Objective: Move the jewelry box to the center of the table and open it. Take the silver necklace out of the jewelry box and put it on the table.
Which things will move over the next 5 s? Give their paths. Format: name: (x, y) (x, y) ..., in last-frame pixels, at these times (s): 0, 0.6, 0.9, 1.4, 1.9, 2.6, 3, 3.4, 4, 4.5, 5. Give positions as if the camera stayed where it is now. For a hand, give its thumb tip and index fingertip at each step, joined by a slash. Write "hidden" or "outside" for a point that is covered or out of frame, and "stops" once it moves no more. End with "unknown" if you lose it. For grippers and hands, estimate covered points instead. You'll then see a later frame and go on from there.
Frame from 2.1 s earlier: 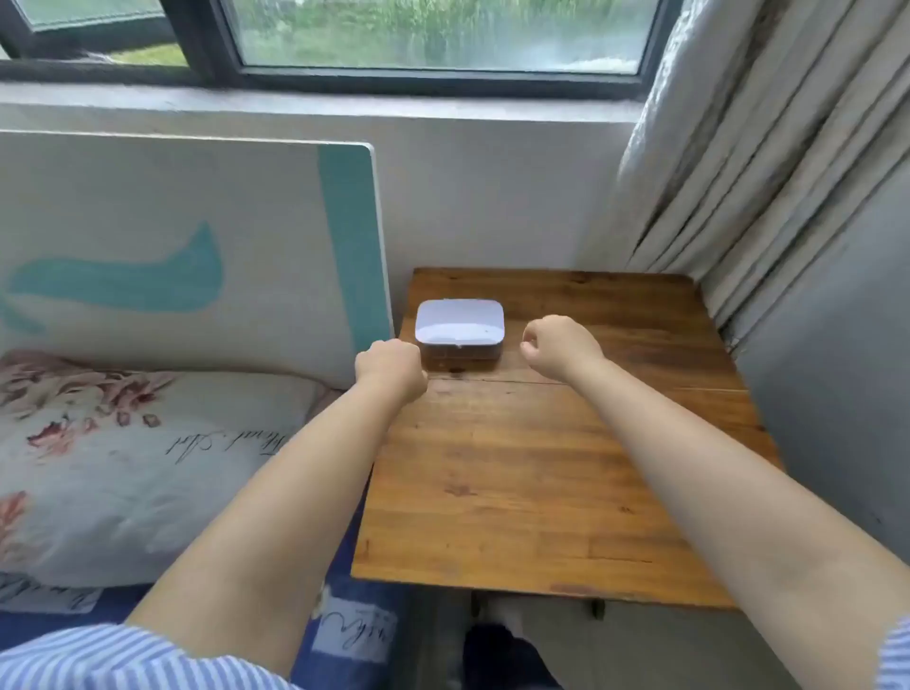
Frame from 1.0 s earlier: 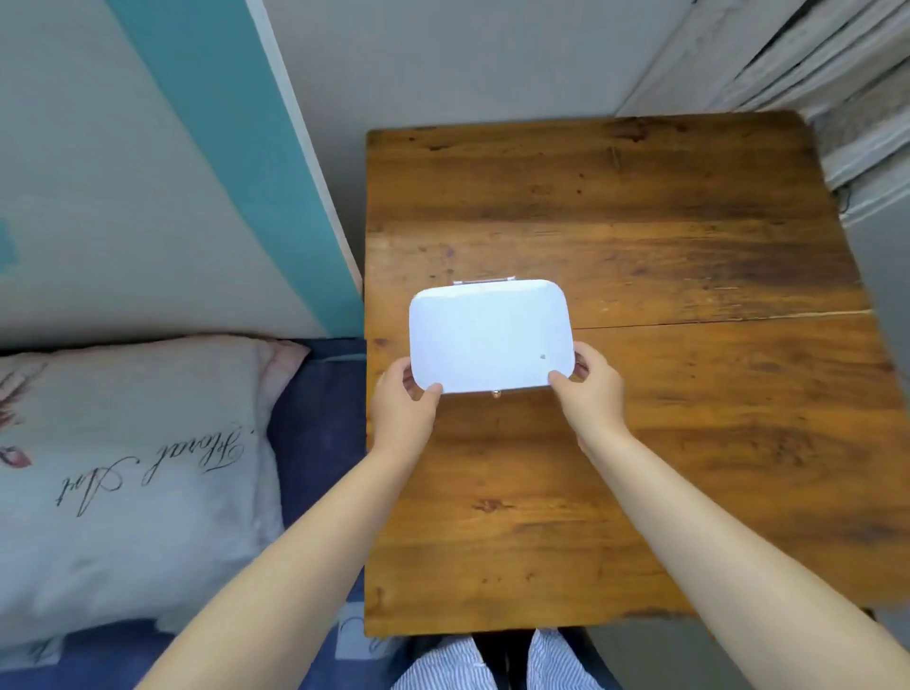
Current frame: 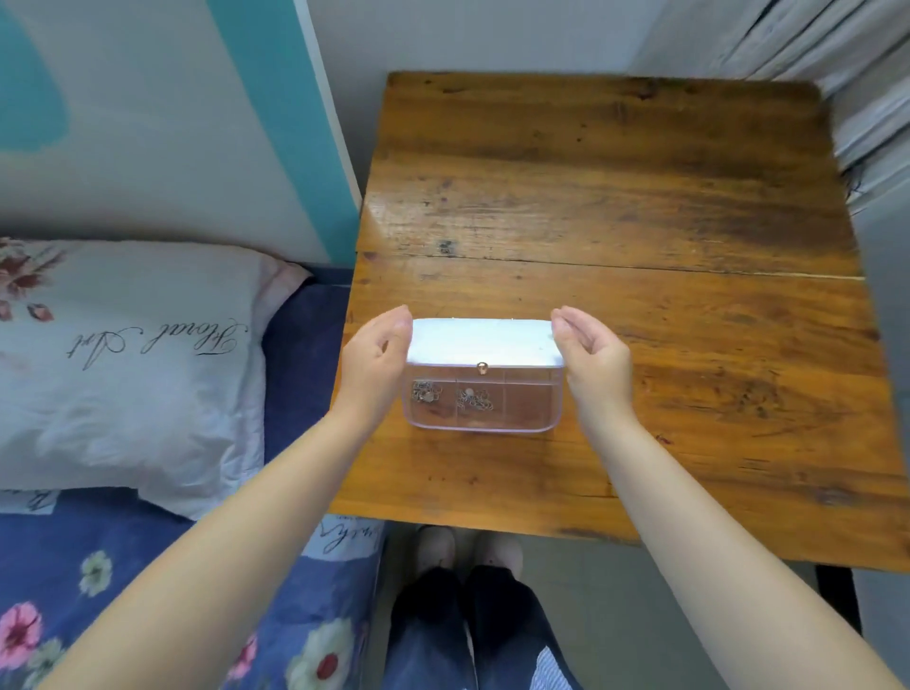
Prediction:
clear jewelry box with white lid: (483, 374) (488, 342) (489, 329) (484, 323) stops
silver necklace with round white pendant: (425, 391) (425, 391) (425, 391) (425, 391) hidden hidden (597, 323) (746, 311) (749, 367) (741, 409) (747, 402)
silver bracelet with white charm: (473, 400) (473, 400) (473, 400) (473, 400) (456, 385) (457, 389) (746, 380) outside (841, 398) (824, 422) (803, 425)
left hand: (413, 316)/(423, 342) (422, 282)/(402, 247) (425, 275)/(409, 231) (418, 409)/(414, 388) (406, 380)/(423, 372) (420, 377)/(420, 385) (603, 320)/(571, 346) (770, 300)/(726, 323) (739, 383)/(732, 383) (720, 440)/(720, 418) (716, 472)/(736, 464)
right hand: (553, 325)/(560, 310) (582, 254)/(582, 242) (564, 255)/(558, 241) (501, 432)/(505, 427) (485, 402)/(481, 400) (499, 372)/(497, 378) (772, 321)/(780, 331) outside (839, 446)/(853, 445) (831, 466)/(818, 470) (799, 364)/(786, 360)

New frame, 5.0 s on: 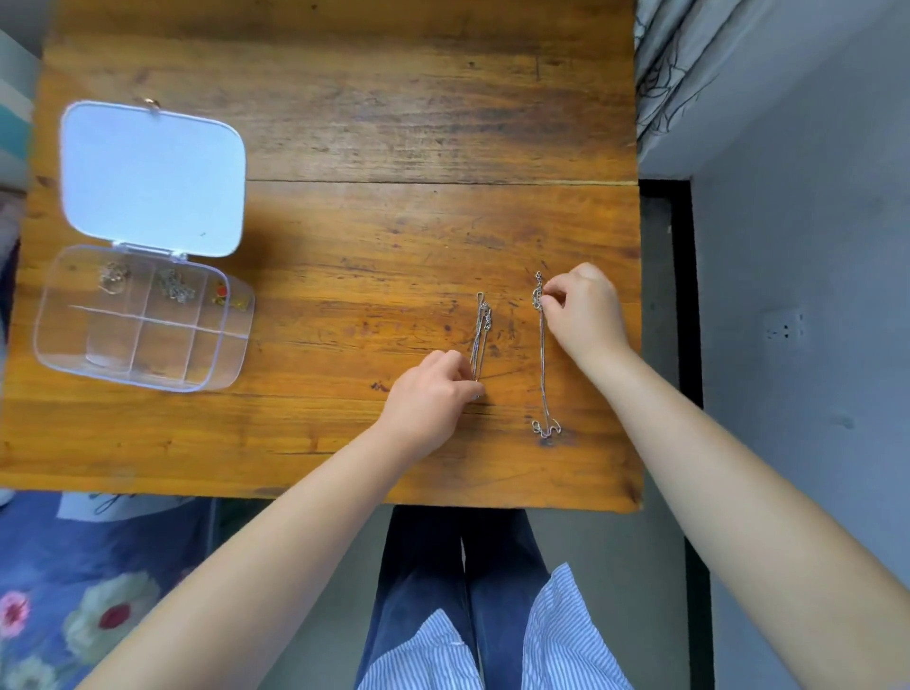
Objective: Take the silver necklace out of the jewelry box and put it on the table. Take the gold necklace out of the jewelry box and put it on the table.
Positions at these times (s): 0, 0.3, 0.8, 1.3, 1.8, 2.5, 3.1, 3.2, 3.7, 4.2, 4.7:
rose gold necklace with sparkly pendant: (114, 277) (114, 277) (114, 277) (114, 277) (114, 277) (114, 277) (105, 284) (103, 285) (112, 286) (89, 289) (66, 275)
gold necklace with red pendant: (225, 294) (225, 294) (225, 294) hidden hidden hidden hidden (180, 309) (177, 318) (145, 317) (105, 316)
left hand: (449, 414)/(470, 405) (428, 409)/(454, 400) (98, 309)/(127, 305) (98, 282)/(133, 269) (98, 273)/(127, 269) (81, 283)/(98, 284) (71, 281)/(90, 277) (67, 284)/(76, 274) (85, 283)/(116, 276) (76, 286)/(97, 283) (46, 257)/(79, 261)
right hand: (550, 288)/(548, 284) (573, 292)/(567, 287) (229, 306)/(238, 308) (222, 298)/(227, 296) (209, 303)/(214, 292) (221, 305)/(223, 300) (223, 304)/(223, 300) (225, 291)/(227, 288) (201, 314)/(218, 326) (214, 329)/(218, 336) (172, 307)/(175, 319)

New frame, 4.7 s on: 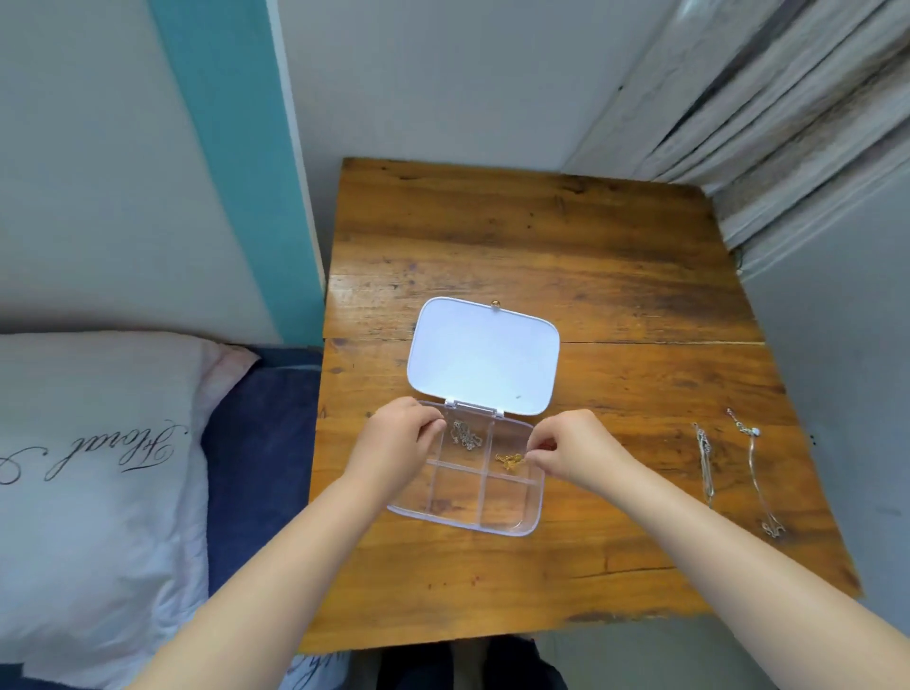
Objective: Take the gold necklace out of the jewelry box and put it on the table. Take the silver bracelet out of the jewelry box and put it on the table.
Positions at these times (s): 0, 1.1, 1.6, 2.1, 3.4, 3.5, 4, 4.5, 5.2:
rose gold necklace with sparkly pendant: (441, 427) (719, 229) (651, 290) (645, 307) stops
gold necklace with red pendant: (512, 460) (739, 234) (692, 296) (703, 309) stops
thin silver chain bracelet: (465, 435) (465, 435) (465, 435) (465, 435) (458, 433) (455, 433) (476, 460) (486, 473) (499, 490)
left hand: (438, 413)/(442, 415) (722, 220)/(710, 224) (673, 359)/(660, 359) (666, 376)/(652, 353) (381, 460)/(381, 441) (376, 465)/(377, 444) (375, 466)/(378, 452) stops
right hand: (532, 448)/(526, 459) (775, 230)/(761, 228) (712, 361)/(702, 360) (729, 381)/(716, 373) (487, 437)/(476, 439) (476, 438)/(471, 441) (535, 491)/(535, 497) (473, 440)/(466, 443) (467, 430)/(455, 429)

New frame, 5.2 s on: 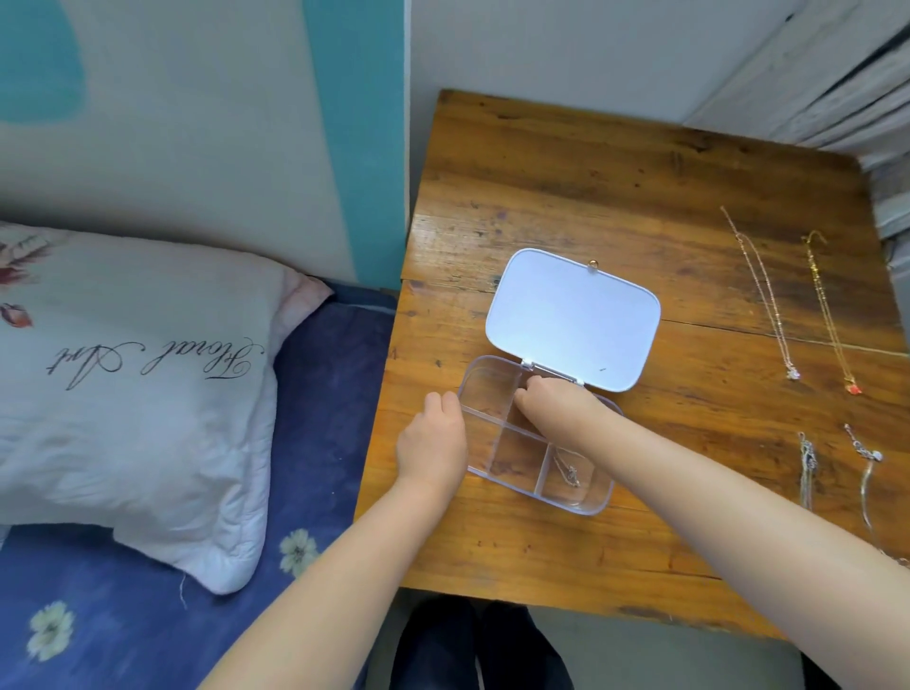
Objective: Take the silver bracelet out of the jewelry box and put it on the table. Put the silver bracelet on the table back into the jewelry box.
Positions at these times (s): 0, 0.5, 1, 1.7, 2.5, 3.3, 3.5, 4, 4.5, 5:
thin silver chain bracelet: (564, 465) (566, 473) (691, 426) (902, 446) (844, 391) (739, 449) stops
left hand: (441, 416)/(447, 401) (438, 418)/(445, 408) (437, 422)/(443, 411) (690, 506)/(655, 493) (663, 496)/(638, 469) (666, 523)/(649, 473) (669, 525)/(651, 474) (682, 540)/(662, 496) (771, 543)/(753, 520) (800, 535)/(770, 520)
right hand: (541, 397)/(526, 394) (552, 411)/(538, 407) (755, 404)/(730, 394) outside (896, 394)/(883, 382) (792, 577)/(800, 589) (803, 565)/(784, 556) (840, 595)/(820, 579) outside/(894, 511) (891, 584)/(891, 568)

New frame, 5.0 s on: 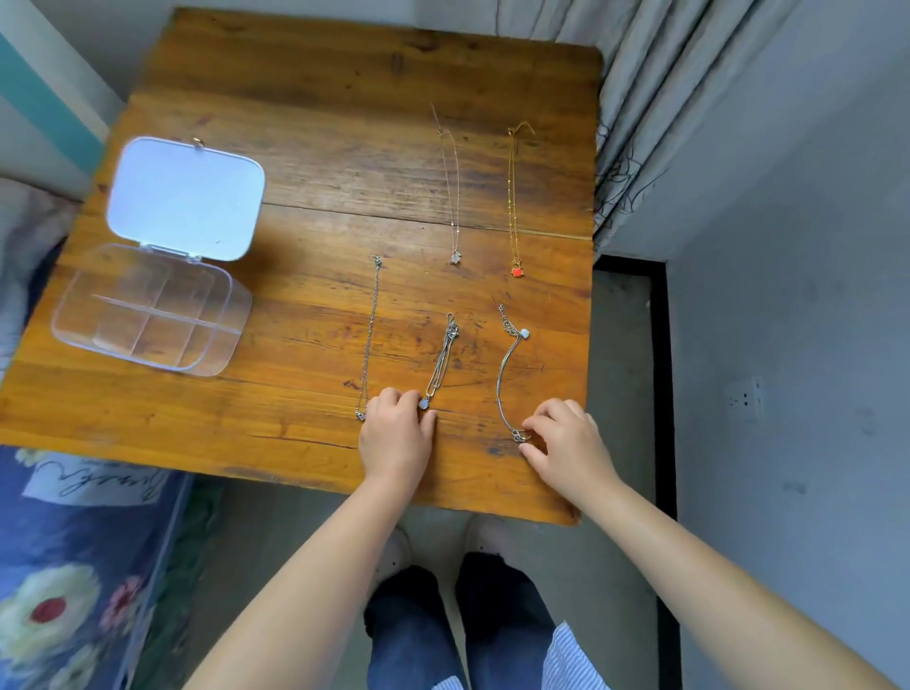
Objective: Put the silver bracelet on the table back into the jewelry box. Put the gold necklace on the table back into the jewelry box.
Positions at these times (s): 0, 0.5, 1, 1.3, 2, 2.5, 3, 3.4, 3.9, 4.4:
silver necklace with round white pendant: (441, 363) (442, 365) (388, 367) (170, 345) outside (112, 274) (119, 279) stops
silver bracelet with white charm: (500, 376) (501, 374) (495, 343) (301, 265) outside (141, 279) (176, 293) stops
thin silver chain bracelet: (370, 337) (370, 337) (370, 337) (370, 337) (370, 337) (370, 337) (370, 337) (370, 337) (372, 311) (371, 321)
left hand: (430, 407)/(416, 397) (425, 395)/(416, 397) (351, 343)/(360, 334) (106, 282)/(128, 270) outside (78, 247)/(102, 246) (116, 279)/(134, 285) (340, 376)/(334, 367) (380, 378)/(355, 370) (362, 399)/(358, 403)
right hand: (526, 456)/(529, 441) (527, 437)/(531, 441) (487, 309)/(482, 317) (293, 202)/(269, 200) outside (150, 265)/(113, 260) (216, 308)/(220, 306) (459, 320)/(462, 315) (511, 273)/(525, 257) (529, 293)/(516, 294)

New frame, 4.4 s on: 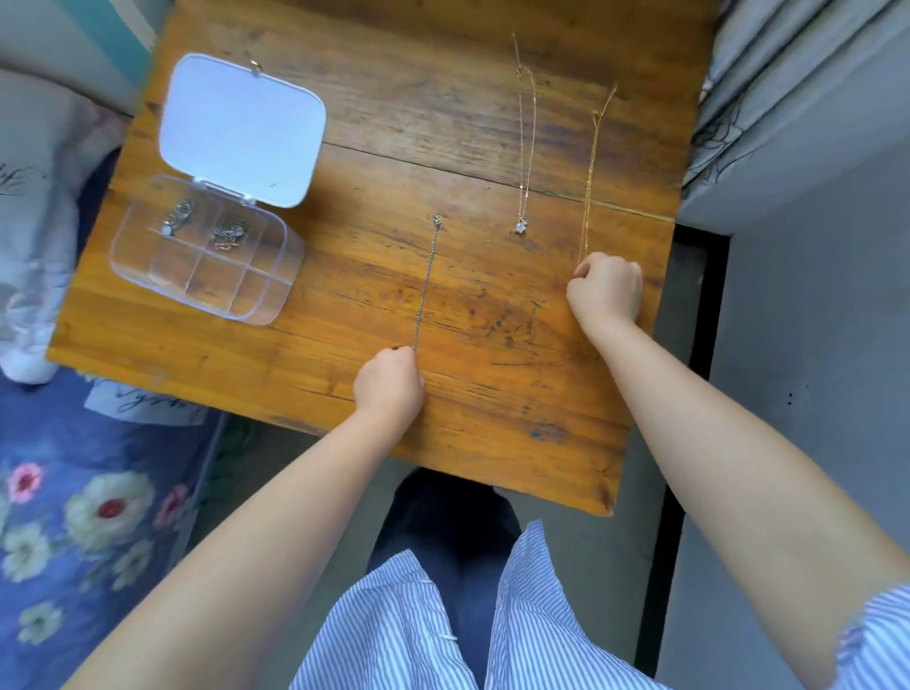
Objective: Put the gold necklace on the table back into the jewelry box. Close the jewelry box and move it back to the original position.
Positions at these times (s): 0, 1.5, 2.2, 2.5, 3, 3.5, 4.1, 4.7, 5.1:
clear jewelry box with white lid: (222, 199) (222, 199) (222, 199) (222, 199) (222, 199) (238, 206) (197, 242) (224, 193) (249, 21)
gold necklace with red pendant: (590, 178) (91, 283) outside outside (154, 276) (193, 274) (193, 274) hidden hidden
thin silver chain bracelet: (425, 287) outside hidden hidden hidden (67, 232) (71, 230) hidden hidden
left hand: (408, 365)/(403, 367) outside outside outside (56, 191)/(85, 204) (97, 231)/(123, 240) (54, 130)/(95, 138) (132, 195)/(147, 186) (159, 16)/(162, 20)
right hand: (595, 275)/(580, 273) (49, 296)/(40, 269) outside outside (140, 252)/(132, 241) (260, 202)/(297, 175) (265, 247)/(277, 230) (240, 233)/(259, 215) (273, 40)/(286, 27)

